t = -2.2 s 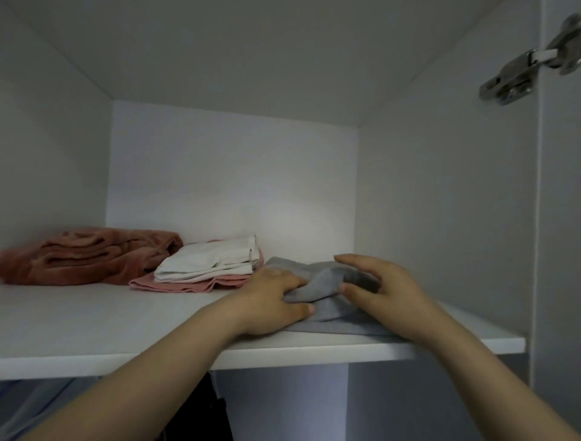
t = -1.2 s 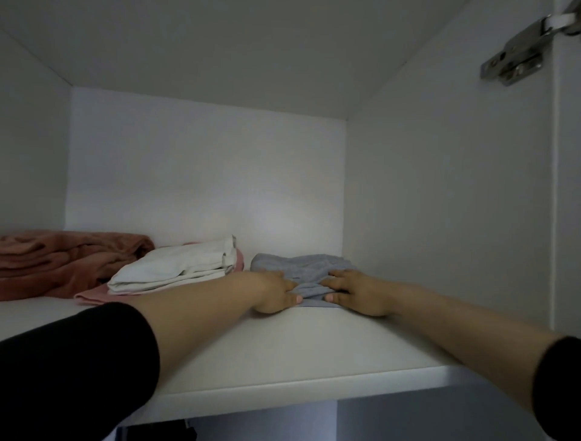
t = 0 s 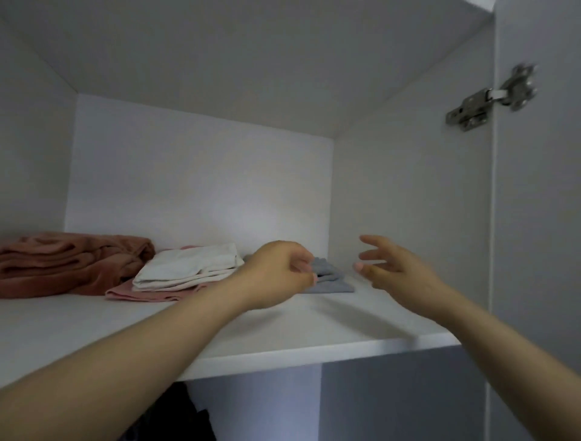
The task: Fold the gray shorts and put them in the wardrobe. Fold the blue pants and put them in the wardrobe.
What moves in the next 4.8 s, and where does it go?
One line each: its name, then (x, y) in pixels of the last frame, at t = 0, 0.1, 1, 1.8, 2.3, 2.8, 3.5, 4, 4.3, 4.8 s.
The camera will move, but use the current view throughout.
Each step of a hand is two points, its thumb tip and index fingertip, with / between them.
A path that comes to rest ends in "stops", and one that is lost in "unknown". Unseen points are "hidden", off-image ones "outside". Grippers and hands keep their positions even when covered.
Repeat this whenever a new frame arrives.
left hand: (317, 276)/(313, 260) (329, 287)/(330, 268) unknown
right hand: (354, 262)/(355, 236) (382, 271)/(385, 243) unknown

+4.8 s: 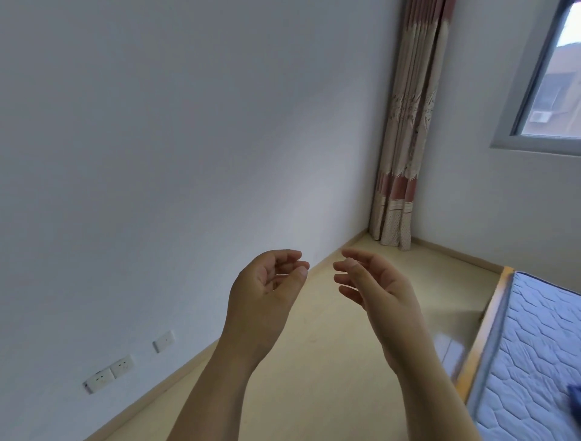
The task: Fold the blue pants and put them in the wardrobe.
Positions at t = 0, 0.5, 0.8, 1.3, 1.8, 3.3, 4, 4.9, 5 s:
blue pants: (576, 403) (576, 403) (576, 403) (576, 403) (576, 403) (576, 403) (576, 403) (576, 403) outside
left hand: (303, 267)/(304, 253) (285, 199)/(288, 192) (334, 193)/(337, 188) (431, 184)/(436, 178) (480, 171)/(483, 168) outside outside outside outside
right hand: (346, 263)/(341, 252) (315, 205)/(314, 198) (369, 201)/(369, 196) (464, 192)/(465, 187) (504, 182)/(509, 179) outside outside outside outside

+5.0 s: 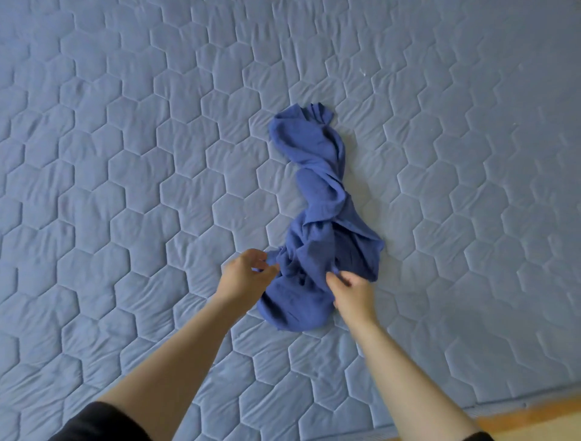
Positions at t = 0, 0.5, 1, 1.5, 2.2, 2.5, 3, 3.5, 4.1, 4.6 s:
blue pants: (320, 232) (325, 238) (325, 238) (333, 256) hidden hidden hidden hidden hidden hidden
left hand: (274, 265)/(267, 257) (312, 278)/(289, 261) (303, 282)/(279, 265) (274, 281)/(265, 269) unknown
right hand: (328, 277)/(337, 291) (358, 295)/(352, 299) (373, 263)/(376, 274) (428, 203)/(417, 228) unknown

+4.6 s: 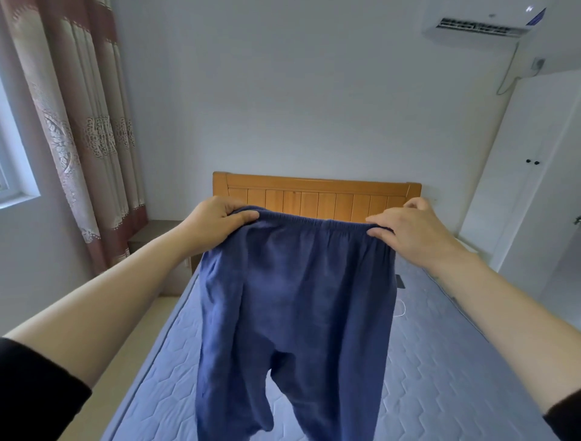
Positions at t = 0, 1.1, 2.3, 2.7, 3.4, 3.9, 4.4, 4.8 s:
blue pants: (295, 332) (297, 336) (304, 342) (269, 337) (261, 339) (272, 332) (252, 330) (241, 330)
left hand: (256, 210)/(264, 221) (250, 211)/(250, 220) (293, 239)/(312, 243) (265, 226)/(274, 242) (243, 219)/(246, 234) (247, 205)/(247, 223) (241, 198)/(251, 216) (250, 198)/(260, 215)
right hand: (367, 223)/(365, 224) (368, 233)/(374, 239) (302, 250)/(304, 249) (299, 268)/(298, 271) (319, 240)/(323, 241) (317, 217)/(316, 215) (306, 235)/(310, 199) (281, 258)/(274, 255)

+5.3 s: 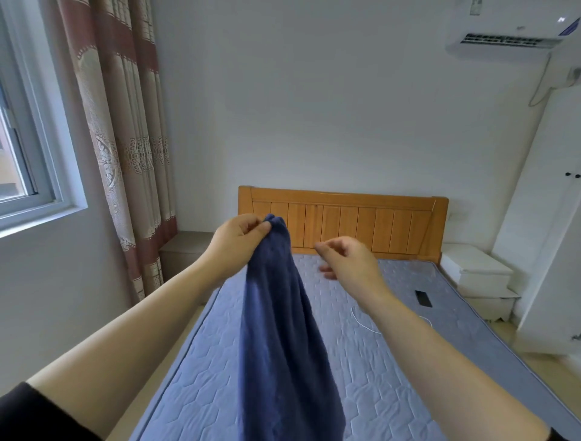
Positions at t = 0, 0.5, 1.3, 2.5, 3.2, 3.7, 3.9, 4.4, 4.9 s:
blue pants: (286, 341) (284, 353) (315, 330) (313, 336) (337, 333) (332, 330) (333, 332) (328, 340) (309, 341)
left hand: (267, 221)/(270, 236) (304, 242)/(304, 255) (251, 210)/(257, 217) (303, 233)/(299, 245) (301, 227)/(309, 237) (332, 253)/(334, 242) (332, 254)/(327, 245) (324, 268)/(329, 255) (310, 260)/(311, 252)
right hand: (316, 242)/(319, 248) (310, 249)/(297, 261) (375, 220)/(373, 237) (381, 220)/(375, 228) (386, 221)/(389, 233) (337, 229)/(336, 243) (330, 231)/(327, 241) (337, 247)/(337, 242) (328, 301)/(327, 313)

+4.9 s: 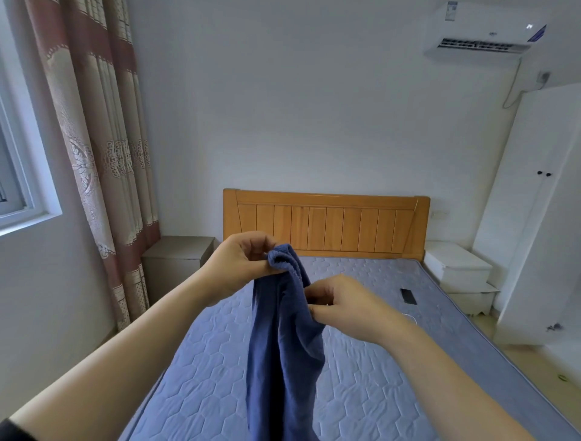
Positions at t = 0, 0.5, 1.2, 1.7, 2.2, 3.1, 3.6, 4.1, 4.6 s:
blue pants: (284, 350) (255, 353) (284, 368) (273, 363) (251, 363) (270, 343) (276, 353) (432, 390) outside
left hand: (286, 266)/(286, 258) (270, 263)/(270, 256) (249, 277)/(261, 277) (238, 262)/(257, 257) (264, 281)/(265, 262) (282, 232)/(286, 238) (261, 232)/(265, 235) (384, 291)/(374, 302) (294, 383)/(288, 398)
right hand: (304, 307)/(303, 320) (270, 312)/(258, 300) (302, 286)/(319, 281) (294, 256)/(299, 240) (259, 262)/(264, 262) (314, 336)/(310, 351) (358, 340)/(357, 334) (538, 393)/(540, 387) (425, 410)/(419, 402)

